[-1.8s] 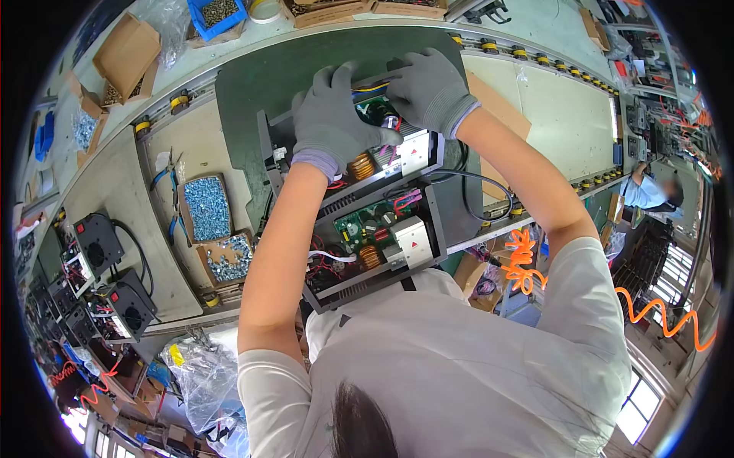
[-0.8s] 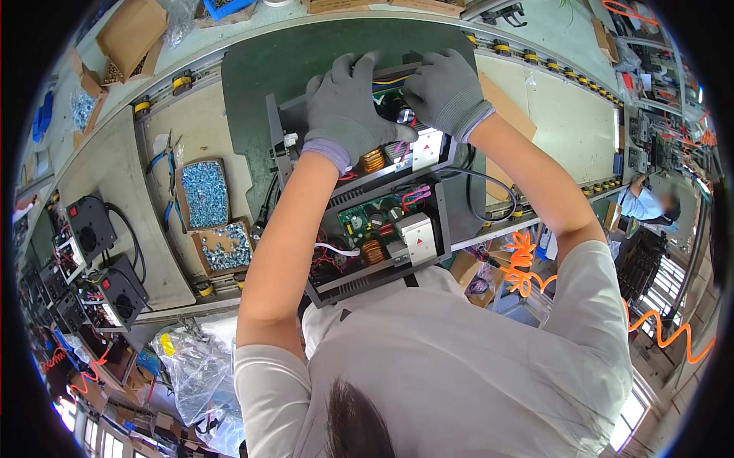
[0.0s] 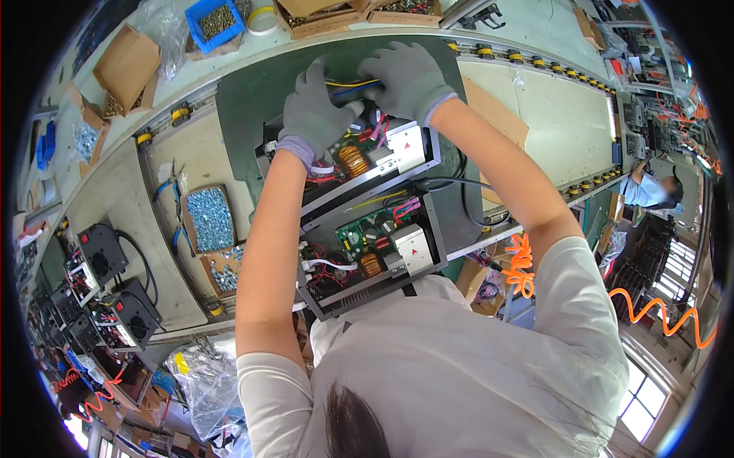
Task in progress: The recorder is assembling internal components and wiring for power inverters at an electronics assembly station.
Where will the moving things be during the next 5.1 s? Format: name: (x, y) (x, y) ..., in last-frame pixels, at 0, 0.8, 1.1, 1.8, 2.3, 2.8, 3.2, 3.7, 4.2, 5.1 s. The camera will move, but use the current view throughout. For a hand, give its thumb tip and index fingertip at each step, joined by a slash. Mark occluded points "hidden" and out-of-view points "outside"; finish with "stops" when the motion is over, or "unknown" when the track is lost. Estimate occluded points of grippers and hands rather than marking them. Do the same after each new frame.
open power inverter chassis: (350, 149) (331, 141) (330, 140) (333, 136) (333, 139) (334, 141) stops
left hand: (360, 111)/(318, 60) (296, 83)/(282, 67) (300, 95)/(299, 87) (352, 73)/(346, 65) (364, 87)/(361, 76) (365, 80)/(358, 70) (354, 73)/(351, 68) stops
right hand: (378, 92)/(373, 87) (349, 73)/(346, 65) (360, 62)/(362, 56) (378, 64)/(382, 63) (381, 55)/(381, 55) (369, 70)/(374, 60) (393, 77)/(396, 66) (395, 67)/(400, 65) (395, 67)/(400, 66) (393, 73)/(396, 69)

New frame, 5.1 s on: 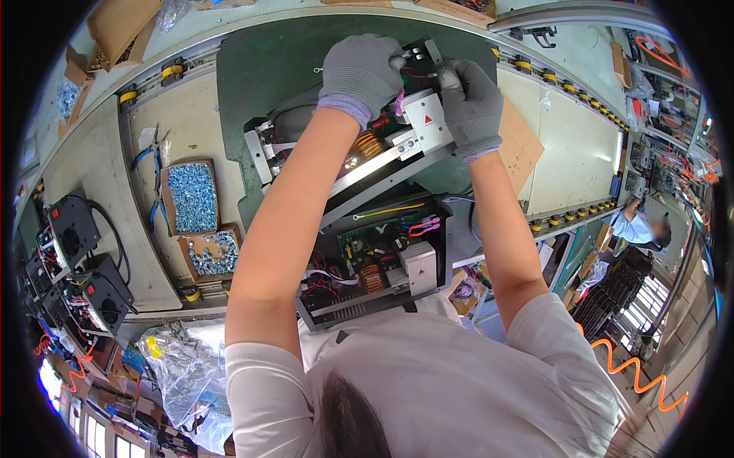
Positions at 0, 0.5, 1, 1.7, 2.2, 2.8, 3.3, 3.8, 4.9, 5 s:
open power inverter chassis: (356, 137) (352, 136) (354, 133) (354, 127) (354, 126) (357, 131) (352, 122) stops
left hand: (397, 60)/(394, 54) (411, 62)/(403, 48) (397, 68)/(392, 59) (401, 61)/(391, 55) (390, 68)/(385, 58) (371, 70)/(375, 56) (391, 67)/(389, 61) (389, 58)/(379, 47) stops
right hand: (441, 72)/(445, 68) (443, 70)/(443, 68) (448, 66)/(444, 60) (432, 67)/(436, 55) (428, 69)/(430, 58) (433, 79)/(432, 64) (419, 75)/(418, 63) (428, 72)/(429, 65) (422, 71)/(423, 67) (422, 71)/(423, 67)

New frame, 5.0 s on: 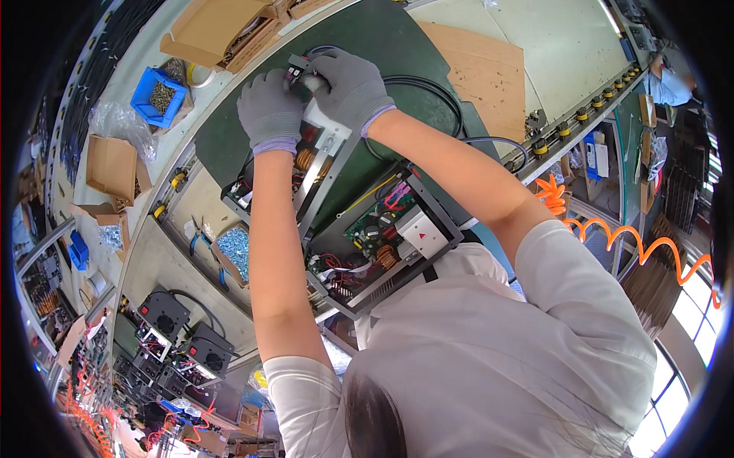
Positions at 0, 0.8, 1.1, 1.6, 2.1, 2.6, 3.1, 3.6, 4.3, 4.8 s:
open power inverter chassis: (294, 147) (301, 142) (301, 144) (286, 179) (300, 165) (300, 163) (304, 153) (303, 153) (308, 188) (263, 254)
left hand: (294, 85)/(281, 78) (283, 87)/(282, 81) (285, 84)/(284, 78) (292, 80)/(289, 67) (294, 89)/(288, 82) (291, 87)/(283, 84) (293, 88)/(283, 87) (290, 86)/(282, 86) (285, 90)/(277, 73) (240, 266)/(221, 264)
right hand: (313, 78)/(314, 73) (315, 81)/(314, 74) (315, 82)/(312, 79) (317, 75)/(317, 68) (318, 75)/(323, 57) (317, 79)/(317, 65) (319, 79)/(319, 68) (320, 78)/(319, 66) (319, 76)/(318, 64) (326, 70)/(326, 53)

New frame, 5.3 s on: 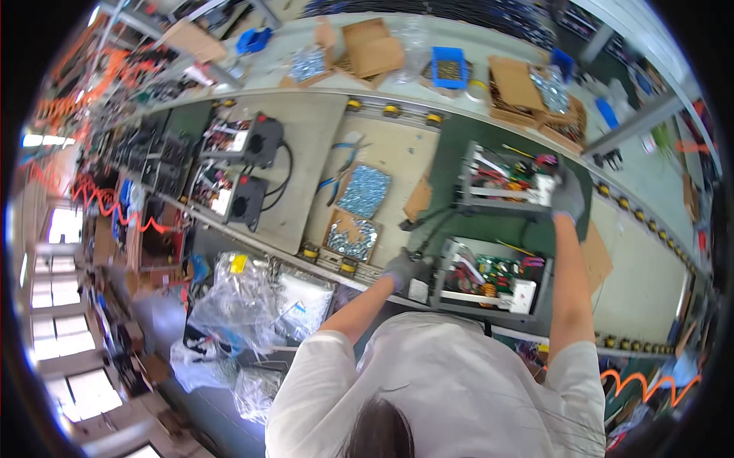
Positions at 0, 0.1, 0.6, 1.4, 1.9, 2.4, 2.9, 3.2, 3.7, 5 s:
open power inverter chassis: (510, 179) (523, 186) (615, 238) (654, 285) stops
open power inverter chassis: (491, 281) (506, 285) (598, 309) (643, 332) stops
dark green work pallet: (502, 221) (516, 225) (592, 265) (638, 306) stops
grey-beige work pallet: (270, 166) (270, 166) (270, 166) (270, 166) (294, 180) (383, 205) (476, 224) (482, 229) (486, 243) (486, 243)
open power inverter chassis: (242, 139) (242, 139) (242, 139) (240, 140) (265, 145) (379, 169) (491, 194) (497, 197) (494, 203) (494, 203)
open power inverter chassis: (227, 194) (227, 194) (227, 194) (226, 196) (246, 205) (337, 256) (469, 280) (486, 283) (492, 287) (485, 282)
left hand: (432, 261)/(404, 251) (448, 269)/(421, 260) (487, 265)/(486, 249) (312, 236)/(289, 224) (355, 248)/(332, 238) (470, 315)/(473, 301) (440, 275)/(445, 248) (435, 266)/(435, 232) (442, 264)/(453, 231) (442, 269)/(437, 258)
right hand: (563, 183)/(563, 168) (574, 189)/(578, 177) (586, 224)/(602, 214) (470, 240)/(473, 228) (461, 251)/(463, 241) (466, 280)/(470, 262) (531, 302)/(536, 291) (535, 301)/(542, 292) (513, 269)/(514, 257) (465, 265)/(468, 258)

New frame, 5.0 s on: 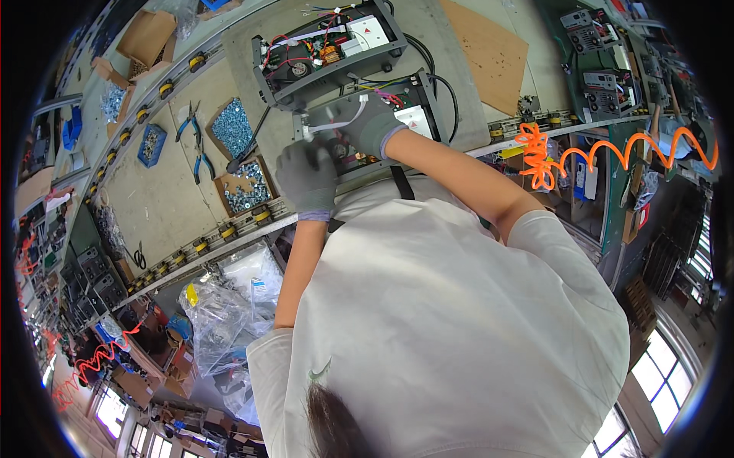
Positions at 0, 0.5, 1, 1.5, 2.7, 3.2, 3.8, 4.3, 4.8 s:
white ribbon cable: (342, 123) (329, 121) (333, 128) (335, 112) (274, 140) (276, 141) (279, 140) (275, 125) (283, 132)
left hand: (320, 149)/(307, 143) (346, 143)/(335, 137) (317, 158)/(313, 143) (315, 125)/(305, 107) (277, 135)/(287, 127) (275, 137)/(287, 130) (313, 150)/(296, 135) (293, 126)/(300, 118) (329, 145)/(325, 134)
right hand: (347, 127)/(345, 119) (353, 85)/(356, 77) (374, 129)/(377, 121) (323, 125)/(322, 114) (330, 144)/(326, 138) (331, 144)/(322, 135) (329, 139)/(324, 131) (344, 158)/(335, 149) (348, 126)/(345, 127)

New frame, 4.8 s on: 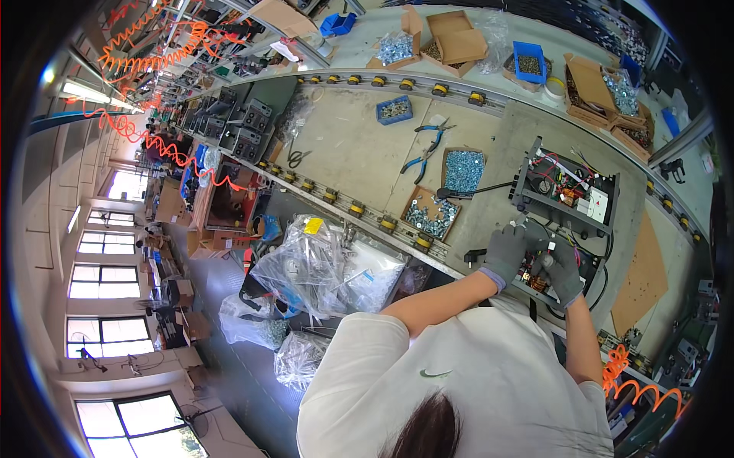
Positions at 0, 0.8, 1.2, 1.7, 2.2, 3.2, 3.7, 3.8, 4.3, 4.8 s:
white ribbon cable: (506, 215) (505, 230) (505, 229) (504, 228) (511, 233) (495, 228) (511, 229) (510, 230) (511, 230) (522, 258)
left hand: (514, 250)/(518, 241) (498, 242)/(498, 235) (495, 235)/(497, 226) (497, 239)/(497, 232) (506, 252)/(509, 241) (492, 217)/(497, 219) (504, 224)/(504, 208) (508, 227)/(508, 209) (508, 228)/(512, 211) (519, 263)/(525, 245)
right hand: (544, 253)/(539, 251) (518, 251)/(518, 243) (514, 248)/(515, 242) (509, 247)/(512, 240) (505, 256)/(508, 246) (521, 227)/(521, 214) (522, 225)/(522, 216) (521, 225)/(520, 214) (519, 222)/(519, 211) (529, 259)/(531, 252)

